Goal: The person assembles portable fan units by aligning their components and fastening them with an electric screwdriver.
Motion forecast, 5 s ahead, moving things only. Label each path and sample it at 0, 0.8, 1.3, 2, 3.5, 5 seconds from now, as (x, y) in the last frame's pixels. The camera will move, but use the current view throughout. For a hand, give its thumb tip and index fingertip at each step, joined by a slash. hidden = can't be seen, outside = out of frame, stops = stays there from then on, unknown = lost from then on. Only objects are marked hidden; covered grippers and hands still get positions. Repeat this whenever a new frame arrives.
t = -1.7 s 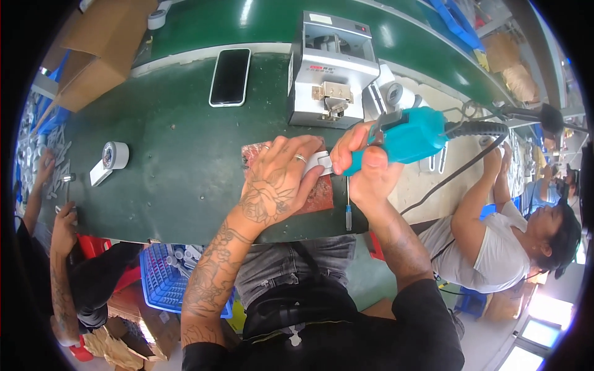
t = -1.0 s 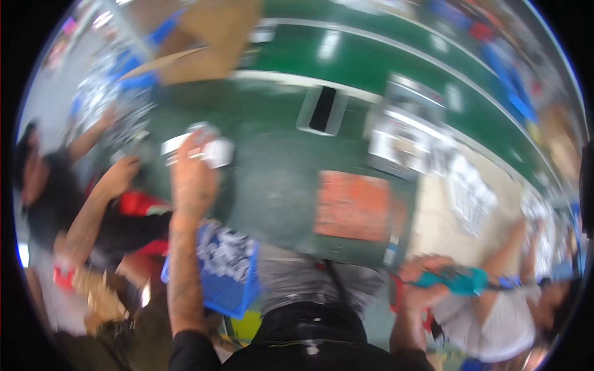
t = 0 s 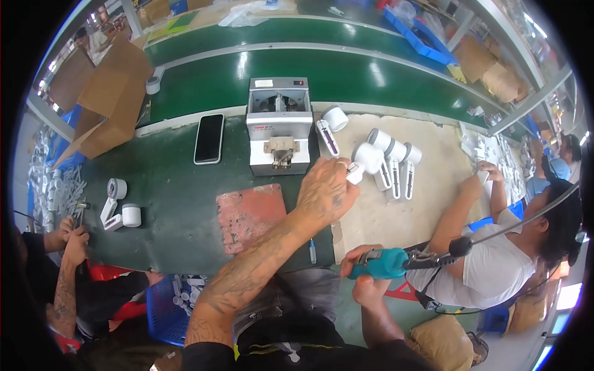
teal electric screwdriver: (381, 264) (337, 134) (310, 120) (303, 143) (314, 163) (370, 249)
white portable fan: (363, 162) (281, 199) (279, 197) (277, 199) (274, 200) (113, 216)
left hand: (352, 185)/(347, 163) (270, 204)/(274, 191) (271, 202)/(275, 190) (272, 204)/(272, 191) (274, 205)/(275, 188) (151, 186)/(138, 169)
right hand: (361, 284)/(353, 250) (314, 139)/(303, 125) (287, 119)/(283, 126) (276, 152)/(279, 157) (290, 174)/(289, 175) (358, 269)/(337, 241)

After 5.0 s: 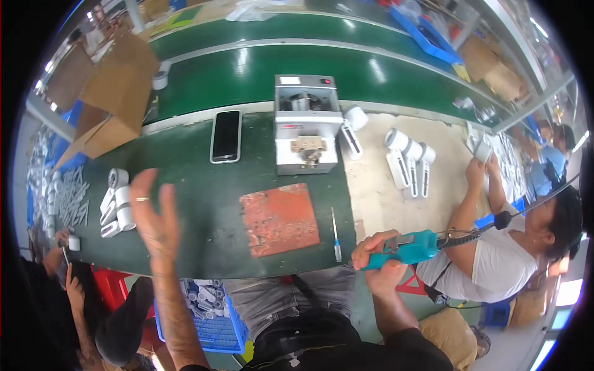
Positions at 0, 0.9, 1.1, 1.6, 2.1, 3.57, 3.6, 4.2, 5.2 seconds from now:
teal electric screwdriver: (404, 250) (420, 247) (394, 227) (388, 134) (346, 118) (421, 224) (421, 223) (356, 114) (363, 173)
white portable fan: (353, 124) (378, 178) (356, 207) (320, 200) (318, 199) (327, 211) (327, 211) (321, 205) (314, 206)
left hand: (169, 188)/(155, 169) (360, 187)/(359, 171) (335, 222)/(335, 207) (304, 210)/(307, 193) (305, 209)/(307, 190) (311, 231)/(309, 215) (311, 232)/(310, 216) (304, 204)/(305, 196) (303, 204)/(304, 196)
right hand: (397, 270)/(370, 244) (401, 261)/(391, 236) (379, 235)/(367, 219) (378, 135)/(350, 125) (320, 121)/(314, 125) (444, 240)/(397, 206) (444, 239)/(397, 205) (333, 115)/(322, 116) (340, 182)/(325, 177)

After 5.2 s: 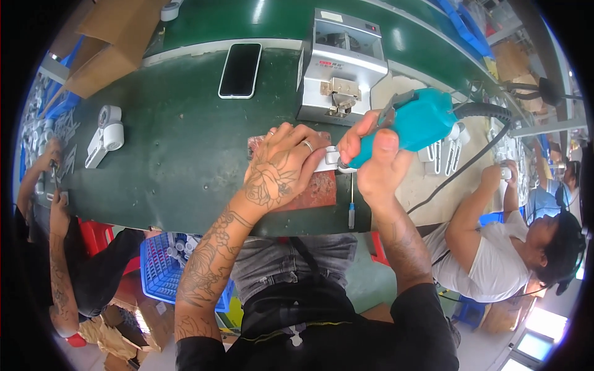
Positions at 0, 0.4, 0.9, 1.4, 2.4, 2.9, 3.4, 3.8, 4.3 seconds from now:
teal electric screwdriver: (408, 127) (398, 125) (432, 231) (443, 241) (431, 206) (418, 69) (412, 91) (390, 98) (397, 90)
white portable fan: (332, 159) (328, 161) (161, 156) (113, 155) stops
white portable fan: (422, 115) (422, 115) (422, 115) (422, 115) (342, 160) (339, 153) (338, 153) stops
left hand: (319, 154)/(322, 146) (318, 163)/(317, 148) (144, 173)/(144, 152) (428, 162)/(409, 135) (317, 178)/(320, 160) (312, 158)/(323, 141) (318, 157)/(322, 141) stops
right hand: (385, 132)/(356, 125) (371, 130)/(348, 129) (430, 250)/(401, 212) (425, 257)/(416, 219) (420, 217)/(396, 185) (401, 59)/(370, 56) (392, 80)/(362, 84) (368, 95)/(347, 97) (376, 85)/(351, 89)

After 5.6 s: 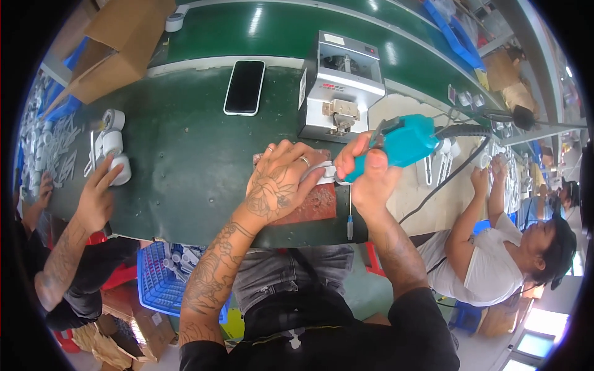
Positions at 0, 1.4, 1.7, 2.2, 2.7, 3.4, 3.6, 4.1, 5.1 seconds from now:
teal electric screwdriver: (397, 146) (433, 254) (431, 240) (442, 113) (389, 94) (387, 121) (412, 126) (428, 115) (412, 89)
white portable fan: (330, 173) (110, 169) stops
white portable fan: hidden (425, 144) (412, 169) (341, 171) (337, 170) (325, 171) (345, 175) (338, 172) (344, 170)
left hand: (317, 174)/(322, 158) (420, 160)/(404, 142) (388, 174)/(382, 162) (325, 177)/(323, 161) (325, 177)/(323, 164) (320, 173)/(317, 159) (341, 176)/(335, 162) (340, 177)/(331, 157) (330, 178)/(325, 165)
right hand: (377, 152)/(355, 146) (421, 271)/(407, 237) (422, 254)/(402, 222) (440, 112)/(395, 90) (367, 88)/(350, 91) (364, 126)/(346, 124) (403, 124)/(385, 124) (435, 105)/(406, 91) (404, 82)/(372, 71)

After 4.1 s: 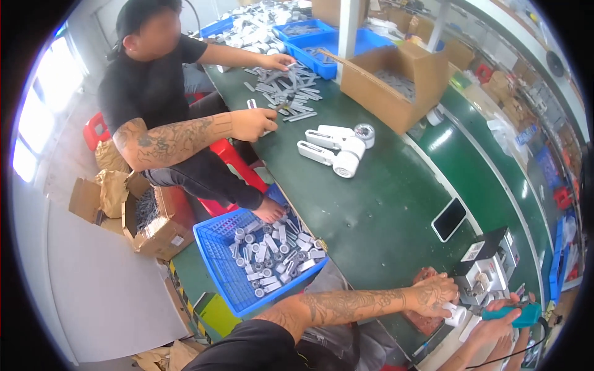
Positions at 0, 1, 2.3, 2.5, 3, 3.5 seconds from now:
teal electric screwdriver: (513, 315) (521, 296) (501, 331) (500, 336) stops
right hand: (521, 311)/(515, 295) (523, 291)/(514, 275) (498, 333)/(488, 306) (498, 341)/(490, 309) (499, 346)/(493, 310) (500, 346)/(494, 311)

